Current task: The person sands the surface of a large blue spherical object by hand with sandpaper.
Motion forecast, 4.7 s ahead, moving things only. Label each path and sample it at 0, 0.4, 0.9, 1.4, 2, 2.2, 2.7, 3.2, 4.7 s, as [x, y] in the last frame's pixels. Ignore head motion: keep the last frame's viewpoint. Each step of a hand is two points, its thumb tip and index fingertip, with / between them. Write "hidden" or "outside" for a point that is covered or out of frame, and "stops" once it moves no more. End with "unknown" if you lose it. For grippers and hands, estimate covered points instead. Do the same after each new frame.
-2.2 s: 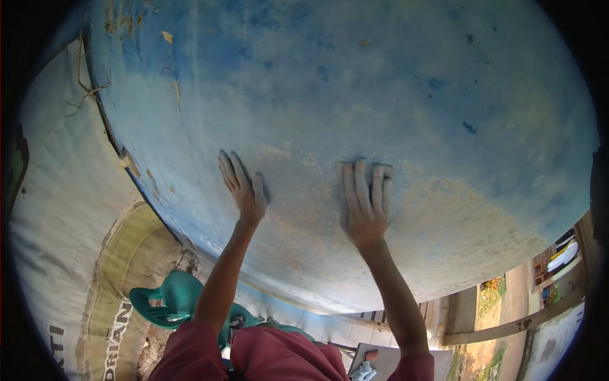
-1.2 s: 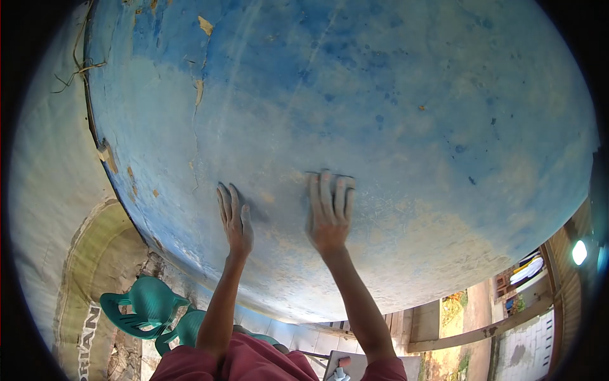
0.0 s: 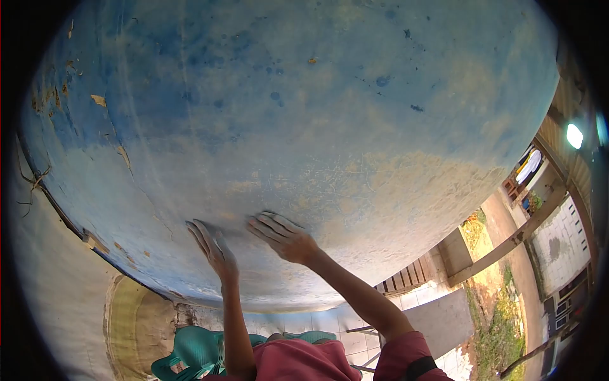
folded piece of sandpaper: [270, 225] [325, 169] [309, 190] [310, 201] [321, 221] [393, 208] [304, 184] [263, 188] [295, 211]
left hand: [218, 233]/[196, 220] [217, 233]/[196, 221] [212, 237]/[195, 221] [207, 243]/[193, 224] [209, 239]/[193, 222] [215, 238]/[197, 221] [213, 239]/[195, 222] [211, 244]/[195, 226] [312, 220]/[311, 207]
right hand: [270, 238]/[254, 223] [304, 187]/[311, 160] [298, 210]/[285, 192] [303, 217]/[294, 199] [314, 231]/[307, 217] [382, 211]/[403, 196] [294, 199]/[291, 176] [254, 210]/[237, 192] [348, 212]/[343, 197]

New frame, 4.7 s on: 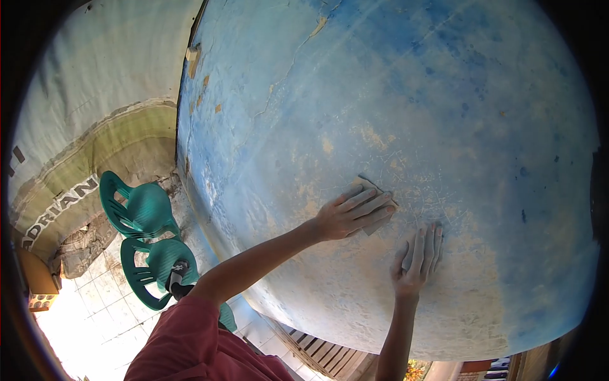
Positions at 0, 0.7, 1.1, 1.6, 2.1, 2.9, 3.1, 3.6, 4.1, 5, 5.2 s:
folded piece of sandpaper: [372, 203] [298, 166] [292, 163] [338, 200] [319, 219] [333, 194] [286, 148] [286, 126] [329, 124] [315, 113] [324, 93]
left hand: [369, 226]/[391, 211] [314, 174]/[303, 155] [307, 168]/[297, 151] [344, 214]/[344, 191] [321, 220]/[313, 201] [338, 208]/[338, 183] [299, 154]/[290, 136] [300, 133]/[291, 115] [331, 129]/[326, 104] [327, 121]/[319, 99] [341, 110]/[335, 84]
right hand: [409, 245]/[421, 229] [405, 245]/[410, 225] [401, 247]/[406, 228] [396, 248]/[401, 229] [389, 244]/[394, 225] [385, 243]/[393, 221] [386, 243]/[394, 223] [375, 223]/[392, 205] [377, 229]/[393, 211] [390, 214]/[404, 195] [387, 212]/[403, 193]

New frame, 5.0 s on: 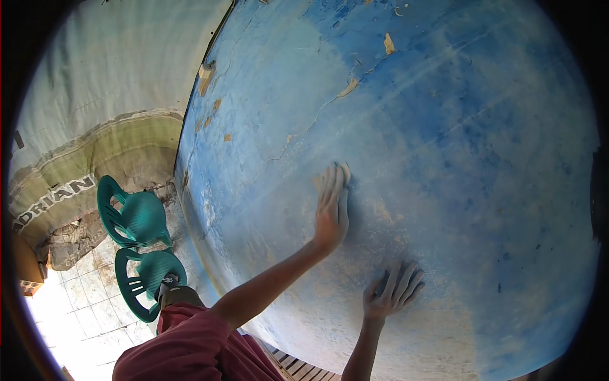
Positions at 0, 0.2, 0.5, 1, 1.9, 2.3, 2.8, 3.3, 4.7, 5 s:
folded piece of sandpaper: [333, 180] [345, 164] [324, 135] [341, 145] [337, 181] [336, 209] [320, 189] [309, 148] [332, 120] [342, 131]
left hand: [343, 190]/[338, 166] [358, 183]/[357, 157] [344, 154]/[339, 129] [354, 164]/[351, 139] [346, 196]/[347, 173] [334, 213]/[336, 190] [327, 202]/[325, 179] [319, 159]/[313, 139] [351, 143]/[349, 117] [362, 156]/[364, 132]

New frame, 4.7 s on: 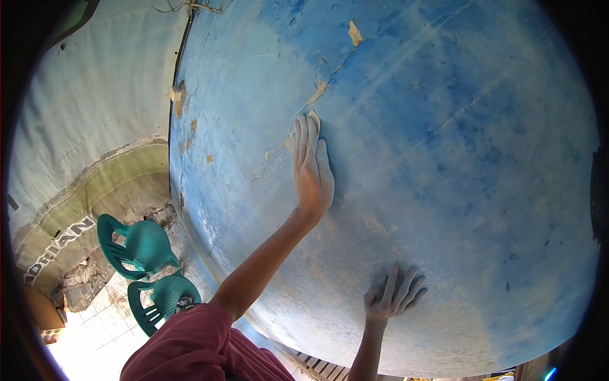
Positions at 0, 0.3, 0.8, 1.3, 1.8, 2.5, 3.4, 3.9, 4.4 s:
folded piece of sandpaper: [304, 133] [318, 143] [292, 133] [362, 184] [319, 209] [352, 244] [274, 164] [285, 169] [318, 215]
left hand: [330, 155]/[322, 127] [344, 168]/[342, 140] [313, 154]/[313, 132] [357, 199]/[362, 173] [321, 227]/[330, 208] [343, 253]/[356, 236] [294, 181]/[289, 161] [298, 184]/[291, 163] [325, 234]/[328, 210]

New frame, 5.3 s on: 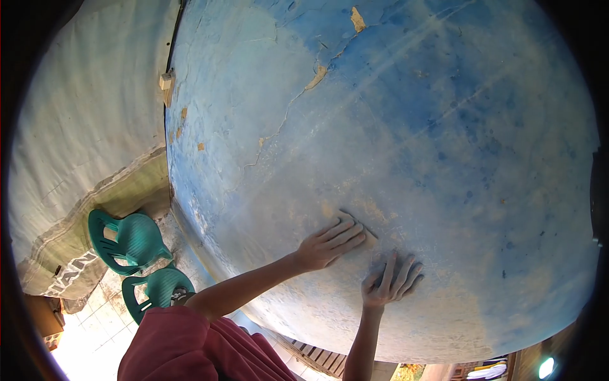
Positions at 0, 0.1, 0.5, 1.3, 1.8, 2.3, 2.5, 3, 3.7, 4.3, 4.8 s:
folded piece of sandpaper: [353, 231] [346, 192] [309, 126] [318, 164] [293, 197] [322, 217] [410, 290] [389, 282] [372, 285] [376, 291] [343, 264]
left hand: [348, 254]/[365, 242] [356, 224]/[366, 201] [327, 155]/[326, 128] [324, 184]/[333, 161] [303, 217]/[313, 199] [341, 239]/[348, 220] [394, 287]/[414, 283] [386, 290]/[397, 282] [372, 295]/[381, 284] [372, 303]/[380, 291] [346, 273]/[343, 258]
right hand: [381, 269]/[394, 252] [380, 270]/[394, 254] [380, 270]/[402, 258] [378, 268]/[395, 254] [369, 249]/[390, 235] [432, 306]/[451, 299] [422, 323]/[436, 315] [427, 328]/[440, 321] [427, 328]/[440, 322] [411, 312]/[428, 303] [382, 295]/[392, 282]

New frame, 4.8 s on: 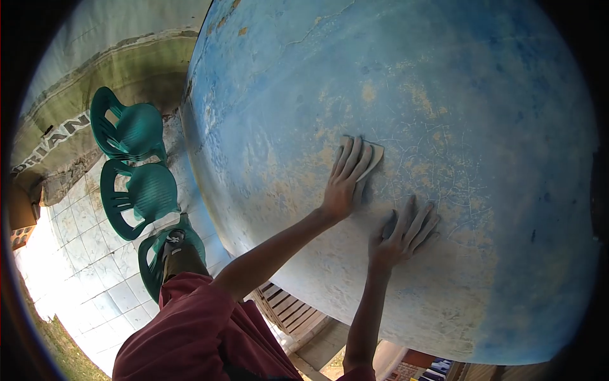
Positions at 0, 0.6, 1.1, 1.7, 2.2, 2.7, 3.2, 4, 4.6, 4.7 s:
folded piece of sandpaper: [362, 157] [329, 146] [278, 128] [265, 149] [265, 164] [268, 188] [267, 184] [239, 164] [248, 168] [253, 127]
left hand: [360, 173]/[365, 146] [328, 161]/[334, 136] [285, 137]/[275, 121] [270, 153]/[263, 141] [269, 168]/[262, 155] [275, 195]/[267, 180] [272, 193]/[266, 179] [241, 166]/[238, 158] [252, 169]/[248, 159] [258, 136]/[254, 121]
right hand: [394, 217]/[412, 201] [390, 221]/[408, 207] [374, 223]/[393, 214] [353, 216]/[365, 205] [328, 206]/[337, 193] [317, 207]/[325, 197] [310, 208]/[319, 198] [301, 200]/[307, 189] [285, 187]/[289, 175] [279, 181]/[281, 170]

